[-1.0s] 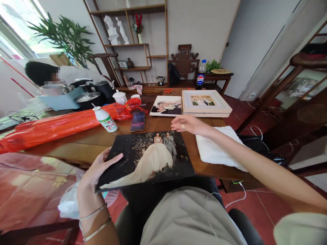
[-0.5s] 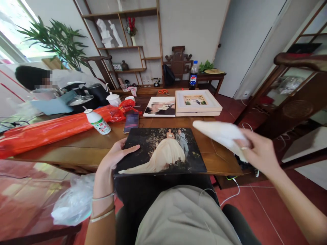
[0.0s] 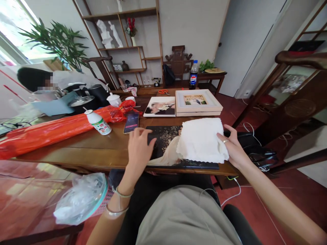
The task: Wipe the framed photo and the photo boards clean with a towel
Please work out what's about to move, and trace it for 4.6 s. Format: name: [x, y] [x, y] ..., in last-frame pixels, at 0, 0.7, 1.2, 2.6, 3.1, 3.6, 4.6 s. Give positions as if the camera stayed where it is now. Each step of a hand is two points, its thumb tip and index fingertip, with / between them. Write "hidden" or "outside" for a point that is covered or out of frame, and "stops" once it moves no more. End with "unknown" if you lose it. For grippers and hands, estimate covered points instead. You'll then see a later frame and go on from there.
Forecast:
white towel: [202, 140] [201, 142] [200, 142] [207, 147] [208, 150] [207, 150] [213, 152]
left hand: [159, 138]/[156, 135] [188, 136]/[185, 136] [191, 145]/[194, 143] [190, 136]/[188, 135] [192, 144]/[189, 135] [187, 148]/[188, 142] [198, 170]/[202, 167]
right hand: [217, 133]/[221, 127] [216, 148]/[216, 130] [206, 139]/[204, 133] [210, 143]/[210, 135] [212, 136]/[210, 135] [216, 136]/[218, 138] [223, 141]/[218, 140]

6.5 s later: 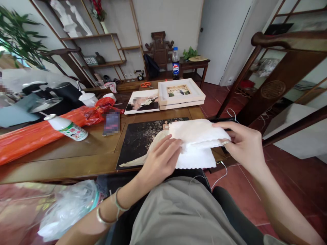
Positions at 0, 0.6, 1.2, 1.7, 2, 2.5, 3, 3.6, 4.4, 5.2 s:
left hand: [179, 153]/[187, 152] [194, 167]/[192, 158] [181, 155]/[186, 155] [177, 156]/[181, 157] [183, 165]/[185, 159] [179, 153]/[185, 150] [188, 166]/[187, 151] [191, 172]/[191, 155] [190, 159]/[191, 158] [189, 165]/[191, 166]
right hand: [226, 138]/[214, 127] [218, 138]/[214, 141] [223, 153]/[223, 150] [221, 156]/[210, 150] [212, 159]/[204, 155] [211, 156]/[192, 157] [210, 157]/[199, 154] [220, 165]/[215, 159] [206, 137]/[202, 130] [203, 131]/[206, 115]

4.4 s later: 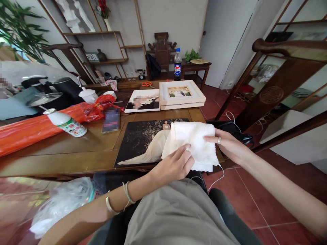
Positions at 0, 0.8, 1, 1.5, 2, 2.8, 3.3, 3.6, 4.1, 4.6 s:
large dark wedding photo board: [157, 142] [157, 142] [157, 142] [160, 139] [160, 131] stops
white towel: [193, 144] [194, 138] [236, 98] [193, 131] [192, 127] [192, 112] [184, 132] [185, 123] [173, 136] [177, 132]
left hand: [189, 160]/[189, 159] [187, 165]/[189, 166] [160, 152]/[161, 145] [136, 138]/[127, 129] [138, 131]/[134, 124] [137, 131]/[139, 123] [139, 130]/[140, 123] [139, 131]/[139, 124] [139, 130]/[139, 123] [137, 128]/[139, 122]
right hand: [205, 138]/[201, 131] [202, 132]/[206, 117] [221, 121]/[230, 110] [194, 143]/[191, 143] [194, 140]/[190, 139] [194, 125]/[193, 121] [182, 147]/[179, 148] [181, 133]/[178, 132] [174, 152]/[169, 151] [176, 148]/[172, 146]

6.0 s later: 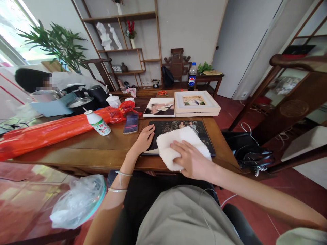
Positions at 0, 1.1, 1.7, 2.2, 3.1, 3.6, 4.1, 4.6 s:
white towel: [182, 147] [184, 129] [178, 126] [172, 138] [172, 126] [190, 124] [183, 129] [185, 142]
right hand: [181, 165]/[174, 158] [178, 139]/[174, 136] [169, 133]/[166, 128] [160, 151]/[157, 147] [159, 124]/[159, 122] [186, 131]/[184, 129] [184, 141]/[181, 140] [187, 156]/[181, 156]

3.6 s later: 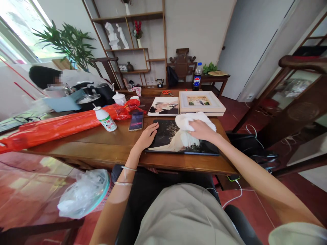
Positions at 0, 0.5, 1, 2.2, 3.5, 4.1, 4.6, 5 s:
white towel: [194, 124] [187, 128] [189, 140] [209, 136] [203, 127] [200, 141] [196, 135] [194, 126]
right hand: [190, 130]/[188, 128] [188, 139]/[185, 138] [190, 154]/[185, 154] [207, 147]/[203, 146] [196, 135]/[195, 133] [197, 156]/[192, 153] [193, 149]/[187, 145] [188, 135]/[184, 131]

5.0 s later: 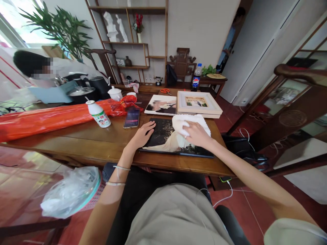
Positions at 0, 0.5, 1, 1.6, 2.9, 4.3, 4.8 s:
white towel: [191, 127] [180, 140] [194, 130] [193, 124] [183, 127] [195, 125] [181, 144]
right hand: [184, 135]/[181, 131] [181, 157]/[174, 152] [186, 139]/[184, 134] [187, 131]/[184, 128] [174, 136]/[171, 131] [188, 130]/[188, 127] [179, 162]/[174, 157]

